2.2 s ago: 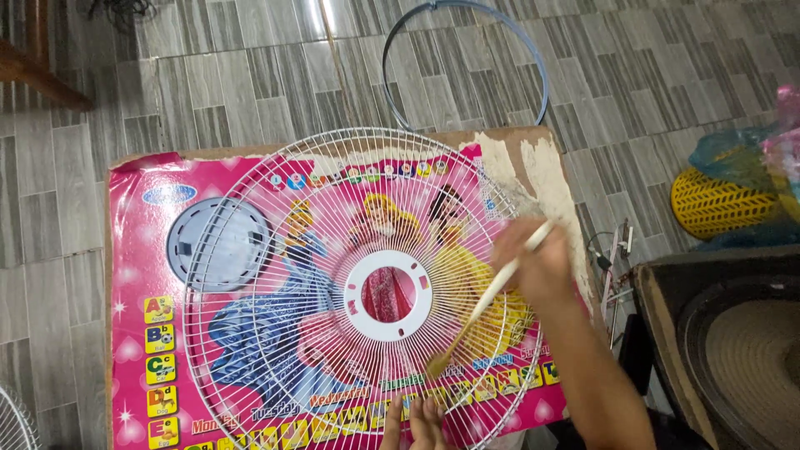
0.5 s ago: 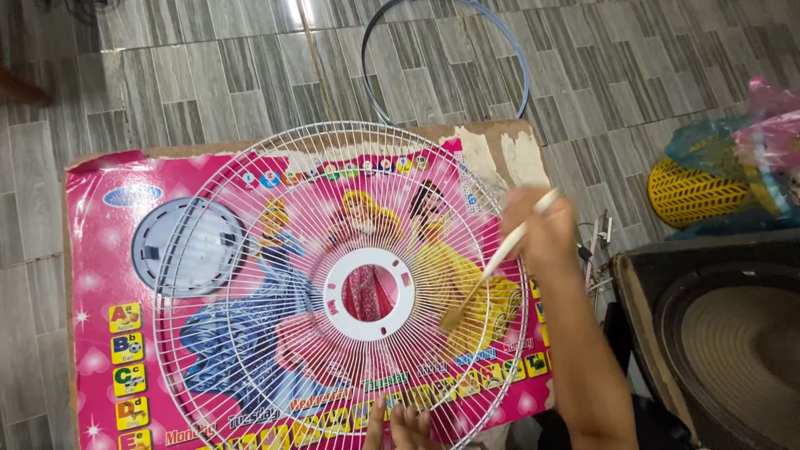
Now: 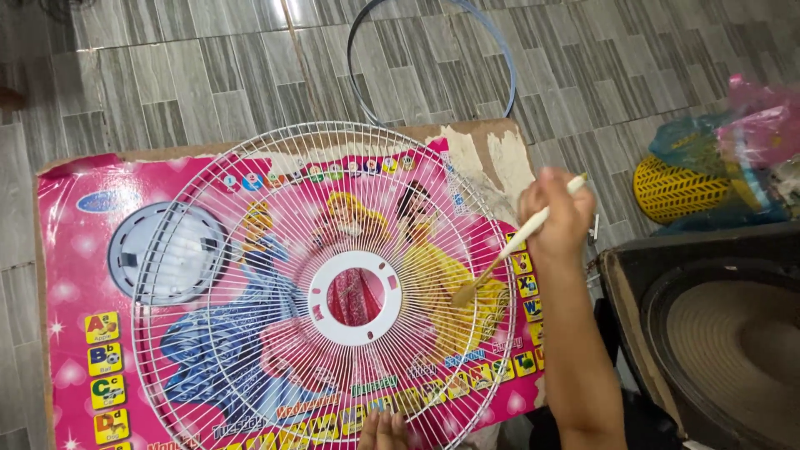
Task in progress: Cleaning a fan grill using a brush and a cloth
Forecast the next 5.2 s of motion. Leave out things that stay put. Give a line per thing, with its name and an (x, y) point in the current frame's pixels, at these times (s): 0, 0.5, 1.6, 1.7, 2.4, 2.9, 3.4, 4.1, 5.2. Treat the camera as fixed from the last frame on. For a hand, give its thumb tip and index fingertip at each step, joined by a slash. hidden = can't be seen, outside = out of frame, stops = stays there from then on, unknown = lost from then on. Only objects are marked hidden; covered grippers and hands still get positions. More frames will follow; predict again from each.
cream-handled toothbrush: (518, 240) (542, 246) (474, 300) (520, 251) (509, 266) (472, 280) (524, 229) (518, 232) (530, 239)
left hand: (395, 423)/(392, 413) (401, 417)/(400, 406) (381, 412)/(389, 403) (373, 408)/(374, 408) (400, 409)/(396, 401) (430, 421)/(444, 392) (436, 429)/(445, 396) (439, 408)/(445, 390) (425, 425)/(436, 396)
right hand: (536, 183)/(535, 193) (562, 191)/(563, 219) (484, 257)/(487, 256) (529, 205)/(525, 201) (523, 216)/(525, 228) (478, 280)/(485, 262) (544, 190)/(532, 219) (538, 194)/(530, 223) (552, 191)/(541, 220)

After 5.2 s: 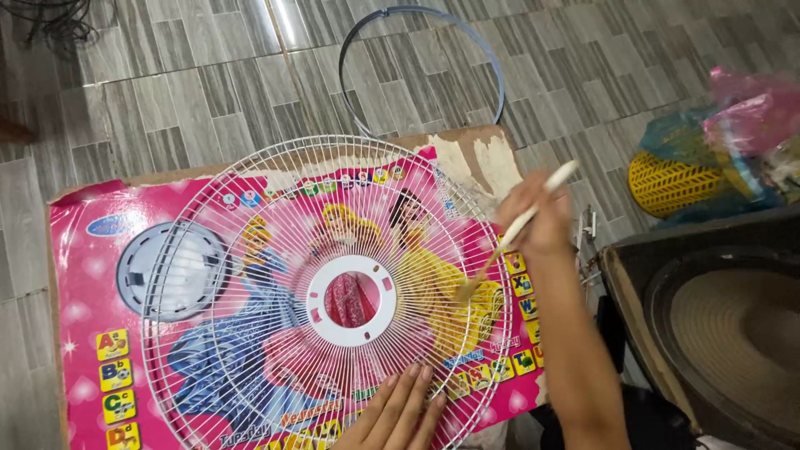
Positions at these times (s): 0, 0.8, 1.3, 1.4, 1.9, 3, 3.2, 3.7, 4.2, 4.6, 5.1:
cream-handled toothbrush: (515, 231) (488, 267) (484, 260) (505, 207) (519, 190) (498, 206) (464, 255) (496, 202) (482, 217) (397, 326) (376, 341)
right hand: (531, 183)/(524, 212) (499, 227)/(493, 245) (483, 221)/(487, 232) (510, 180)/(510, 186) (540, 158)/(532, 177) (512, 167)/(507, 190) (472, 212)/(473, 224) (513, 171)/(506, 184) (506, 196)/(500, 210) (395, 357)/(397, 334) (374, 370)/(373, 355)

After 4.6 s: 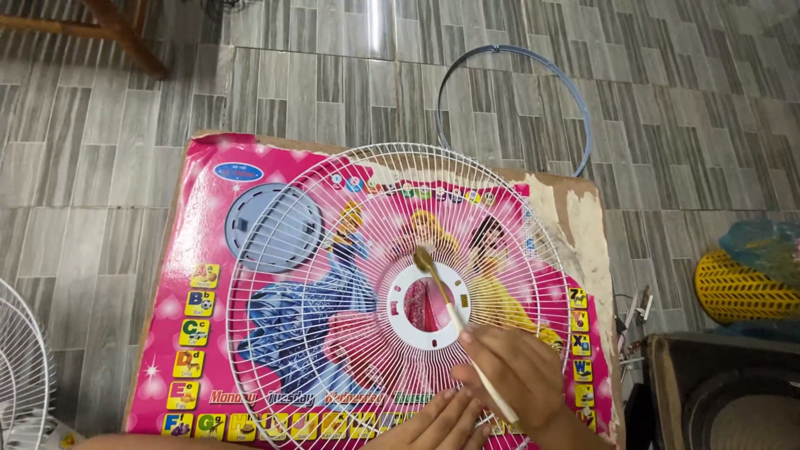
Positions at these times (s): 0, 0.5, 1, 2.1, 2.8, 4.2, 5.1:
cream-handled toothbrush: (464, 333) (438, 340) (419, 381) (486, 315) (518, 302) (518, 248) (551, 265)
left hand: (463, 431)/(483, 413) (458, 422)/(471, 411) (444, 424)/(459, 414) (466, 439)/(486, 415) (470, 443)/(487, 414) stops
right hand: (453, 361)/(464, 339) (429, 366)/(434, 352) (426, 425)/(434, 420) (512, 296)/(496, 298) (547, 274)/(535, 284) (546, 242)/(547, 243) (594, 259)/(589, 254)

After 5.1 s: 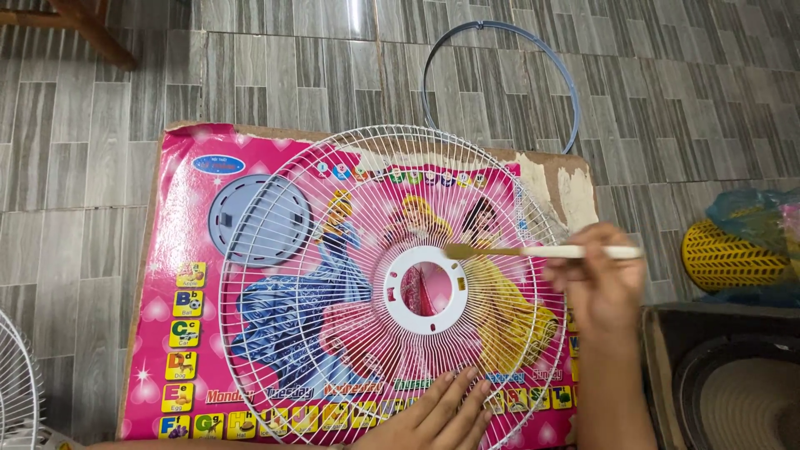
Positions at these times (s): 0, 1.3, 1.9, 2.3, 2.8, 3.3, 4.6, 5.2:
cream-handled toothbrush: (544, 251) (464, 294) (467, 289) (439, 381) (451, 378) (485, 380) (506, 297) (515, 308)
left hand: (470, 436)/(484, 402) (466, 434)/(483, 405) (465, 432)/(484, 405) (457, 428)/(466, 418) (463, 426)/(484, 407) (463, 424)/(481, 405) (468, 433)/(486, 402) (439, 409)/(422, 374)
right hand: (587, 244)/(582, 239) (506, 276)/(500, 278) (488, 339)/(483, 300) (456, 414)/(459, 396) (494, 429)/(474, 401) (508, 393)/(490, 386) (516, 273)/(529, 293) (525, 273)/(545, 297)

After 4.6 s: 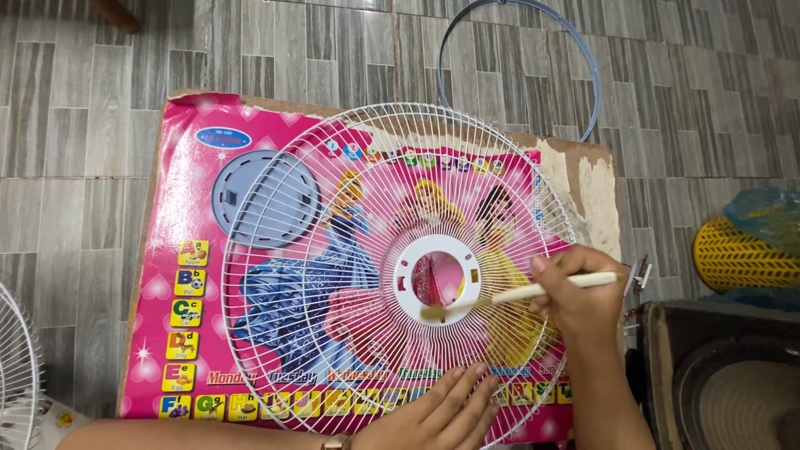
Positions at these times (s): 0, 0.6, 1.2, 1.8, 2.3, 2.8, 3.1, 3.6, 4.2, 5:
cream-handled toothbrush: (520, 294) (529, 305) (510, 327) (536, 343) (564, 326) (569, 326) (563, 327) (574, 323) (537, 343) (528, 338)
left hand: (473, 428)/(493, 399) (443, 401)/(428, 365) (465, 414)/(426, 364) (438, 384)/(425, 383) (438, 384)/(424, 381) stops
right hand: (532, 270)/(544, 291) (542, 270)/(562, 295) (529, 304)/(536, 307) (570, 328)/(553, 326) (583, 315)/(571, 315) (592, 316)/(580, 316) (594, 318)/(583, 317) (600, 312)/(587, 317) (573, 319)/(570, 321) (565, 317)/(560, 323)

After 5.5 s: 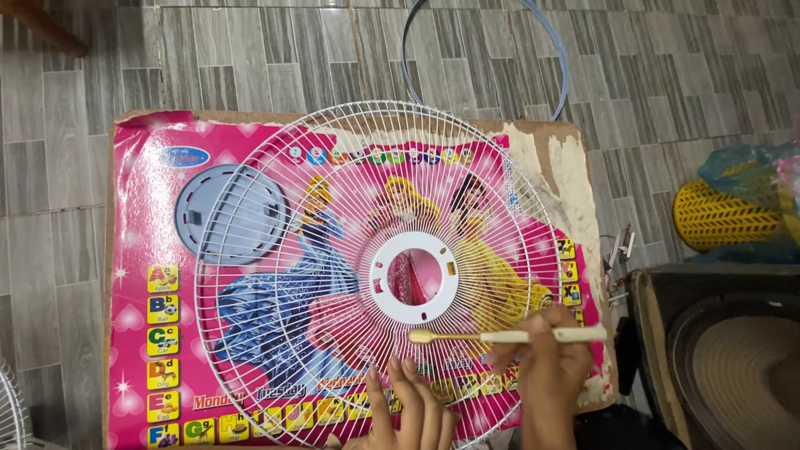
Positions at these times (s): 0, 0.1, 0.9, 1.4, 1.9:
cream-handled toothbrush: (509, 336) (545, 324) (546, 319) (541, 293) (518, 274)
left hand: (435, 388)/(414, 386) (436, 383)/(415, 384) (434, 385)/(416, 386) (437, 387)/(424, 382) (432, 388)/(433, 367)
right hand: (546, 311)/(542, 314) (562, 307)/(555, 313) (556, 309)/(551, 315) (566, 267)/(547, 286) (547, 246)/(534, 248)

